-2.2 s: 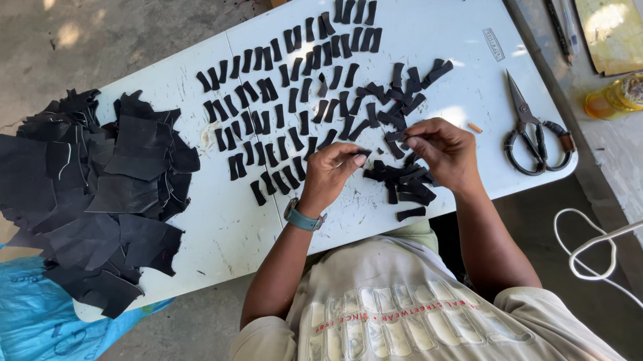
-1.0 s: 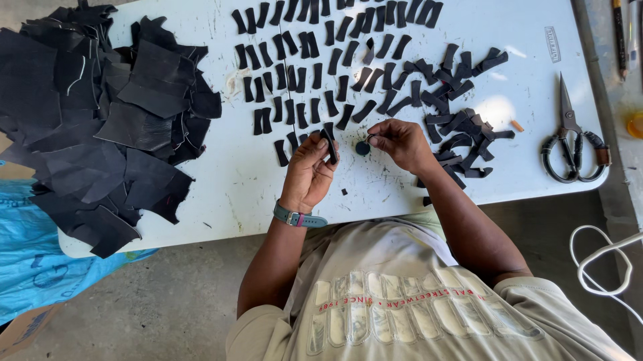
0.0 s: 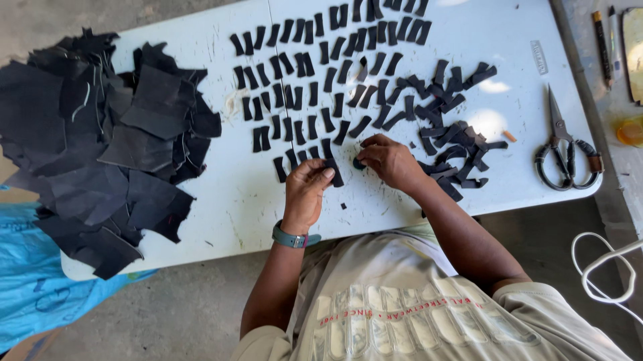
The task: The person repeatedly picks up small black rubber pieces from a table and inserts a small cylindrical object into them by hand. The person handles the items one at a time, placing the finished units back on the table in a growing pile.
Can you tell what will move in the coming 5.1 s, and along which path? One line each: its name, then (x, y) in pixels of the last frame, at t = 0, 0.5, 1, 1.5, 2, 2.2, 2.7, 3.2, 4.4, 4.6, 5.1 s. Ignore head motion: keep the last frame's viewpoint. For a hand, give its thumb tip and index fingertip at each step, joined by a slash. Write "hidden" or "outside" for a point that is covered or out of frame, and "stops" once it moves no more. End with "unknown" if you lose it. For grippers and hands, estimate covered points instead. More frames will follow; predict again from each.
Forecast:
small dark-tipped applicator: (359, 161) (381, 151) (395, 140) (399, 139) (387, 125) (383, 126) (390, 166) (391, 144) (372, 143) (388, 141) (390, 121)
small black rubber strip: (334, 172) (340, 154) (375, 144) (371, 143) (374, 146) (372, 146) (361, 136) (362, 148) (364, 148) (368, 146) (370, 140)
left hand: (329, 172)/(327, 165) (341, 159)/(332, 143) (374, 153)/(360, 133) (363, 151)/(347, 139) (364, 157)/(358, 131) (363, 156)/(357, 129) (355, 145)/(343, 115) (365, 157)/(360, 143) (364, 153)/(359, 147) (361, 150)/(358, 144) (360, 147)/(355, 126)
right hand: (363, 162)/(361, 157) (388, 154)/(385, 145) (400, 149)/(415, 114) (404, 148)/(406, 124) (387, 135)/(414, 110) (383, 133)/(408, 109) (392, 174)/(405, 148) (400, 147)/(403, 119) (382, 150)/(382, 119) (391, 148)/(395, 120) (392, 129)/(412, 107)

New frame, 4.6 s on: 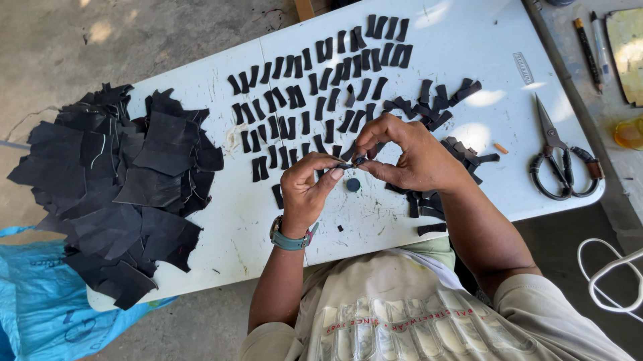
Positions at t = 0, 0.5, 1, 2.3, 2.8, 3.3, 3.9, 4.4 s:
small dark-tipped applicator: (360, 160) (361, 143) (351, 144) (369, 176) (368, 173) (370, 168) (431, 136) (463, 137)
small black rubber strip: (343, 166) (343, 161) (342, 163) (280, 161) (250, 160) (252, 155) (242, 160) (242, 160)
left hand: (340, 170)/(338, 164) (339, 168)/(333, 149) (339, 170)/(331, 148) (282, 169)/(271, 150) (249, 164)/(247, 147) (252, 157)/(246, 145) (377, 159)/(369, 149) (422, 150)/(422, 147)
right hand: (364, 167)/(363, 142) (364, 150)/(379, 129) (351, 151)/(373, 131) (375, 181)/(386, 160) (372, 179)/(385, 157) (373, 173)/(385, 153) (433, 140)/(450, 127) (462, 144)/(480, 133)

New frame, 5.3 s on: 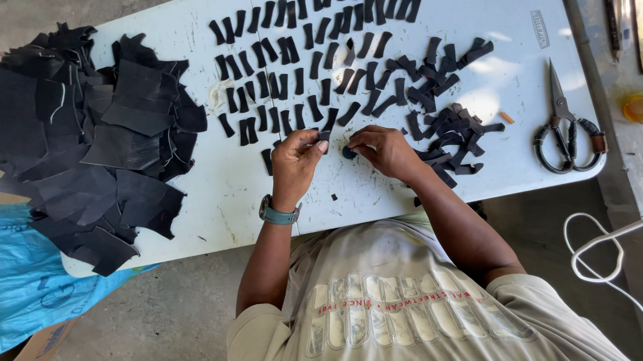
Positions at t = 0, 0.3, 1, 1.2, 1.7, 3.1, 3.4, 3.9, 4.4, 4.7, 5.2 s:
small dark-tipped applicator: (349, 148) (348, 150) (379, 145) (387, 137) (370, 131) (350, 135) (374, 139) (362, 133) (353, 140) (349, 94) (380, 151)
small black rubber strip: (323, 139) (319, 145) (333, 141) (344, 140) (349, 135) (332, 117) (332, 113) (335, 118) (336, 120) (337, 130) (337, 126)
left hand: (325, 142)/(321, 136) (320, 149)/(318, 144) (335, 146)/(330, 133) (346, 145)/(332, 124) (351, 143)/(331, 124) (326, 128)/(317, 101) (329, 120)/(311, 88) (328, 126)/(317, 99) (329, 129)/(322, 99) (331, 137)/(317, 100) (336, 132)/(325, 107)
right hand: (354, 150)/(351, 146) (352, 151)/(350, 146) (382, 150)/(380, 138) (394, 147)/(404, 118) (375, 140)/(380, 109) (354, 142)/(368, 124) (379, 140)/(389, 120) (367, 142)/(383, 121) (351, 146)/(370, 127) (354, 101)/(373, 79) (386, 155)/(386, 122)

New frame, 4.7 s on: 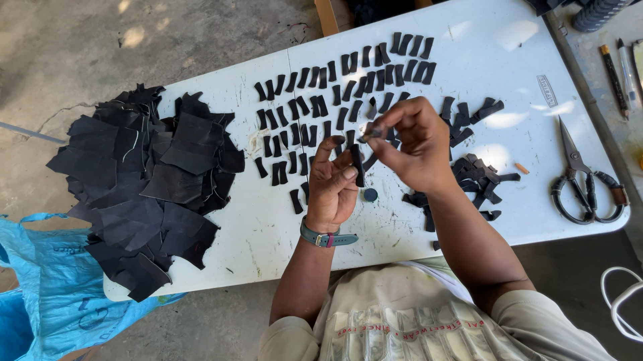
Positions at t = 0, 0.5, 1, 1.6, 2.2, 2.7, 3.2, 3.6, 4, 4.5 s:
small dark-tipped applicator: (369, 134) (394, 185) (397, 176) (373, 168) (377, 169) (375, 162) (378, 182) (372, 163) (371, 157) (371, 165)
left hand: (352, 171)/(341, 140) (356, 168)/(347, 146) (366, 183)/(363, 168) (365, 180)/(363, 173) (358, 178)/(356, 172) (354, 174)/(348, 157) (352, 176)/(343, 149) (356, 181)/(349, 154) stops
right hand: (373, 140)/(389, 123) (400, 188)/(400, 160) (403, 178)/(402, 152) (379, 173)/(382, 153) (382, 176)/(388, 156) (384, 169)/(385, 162) (383, 190)/(397, 172) (373, 170)/(390, 155) (373, 164)/(393, 152) (372, 171)/(389, 155)

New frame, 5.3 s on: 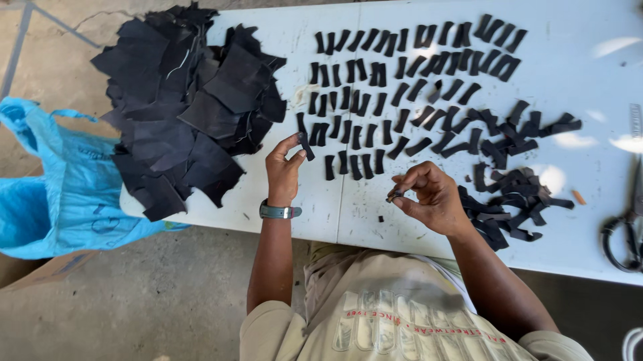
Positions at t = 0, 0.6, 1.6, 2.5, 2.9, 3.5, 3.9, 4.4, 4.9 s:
small dark-tipped applicator: (395, 195) (386, 202) (559, 166) (421, 159) (411, 170) (442, 158) (439, 156) (439, 149) (433, 148)
small black rubber strip: hidden hidden hidden (383, 151) (381, 156) (406, 159) (410, 156) (418, 154) (416, 149)
left hand: (307, 152)/(302, 135) (307, 153)/(303, 137) (505, 177)/(493, 169) (382, 147)/(381, 140) (377, 154)/(374, 148) (409, 166)/(399, 145) (411, 160)/(395, 143) (412, 162)/(411, 139) (407, 155)/(408, 132)
right hand: (392, 197)/(403, 180) (385, 207)/(391, 189) (560, 168)/(582, 161) (425, 161)/(424, 153) (414, 172)/(412, 168) (445, 166)/(464, 142) (443, 163)/(459, 138) (442, 157)/(461, 142) (431, 156)/(455, 143)

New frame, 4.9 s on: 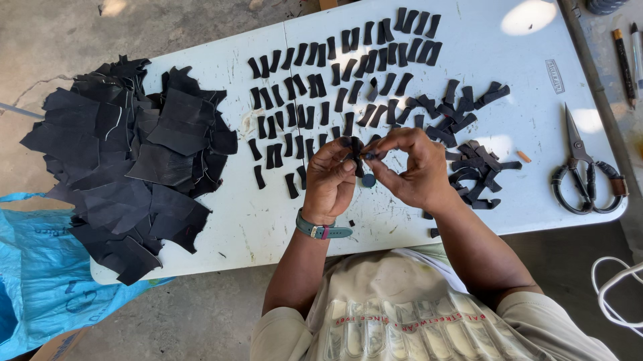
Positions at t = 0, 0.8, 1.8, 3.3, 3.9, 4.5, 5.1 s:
small dark-tipped applicator: (368, 155) (387, 161) (375, 152) (366, 165) (371, 177) (368, 157) (368, 154)
small black rubber strip: (357, 157) (358, 156) (356, 158) (351, 152) (351, 153) (341, 143) (347, 143)
left hand: (350, 164)/(345, 143) (359, 166)/(351, 147) (352, 162)/(352, 156) (348, 164)/(341, 136) (348, 166)/(340, 137) (341, 148)/(336, 144) (346, 148)/(340, 137)
right hand: (369, 162)/(386, 147) (397, 162)/(404, 141) (376, 159)/(387, 138) (367, 170)/(380, 153) (372, 183)/(382, 167) (376, 165)/(381, 156) (369, 159)/(384, 147)

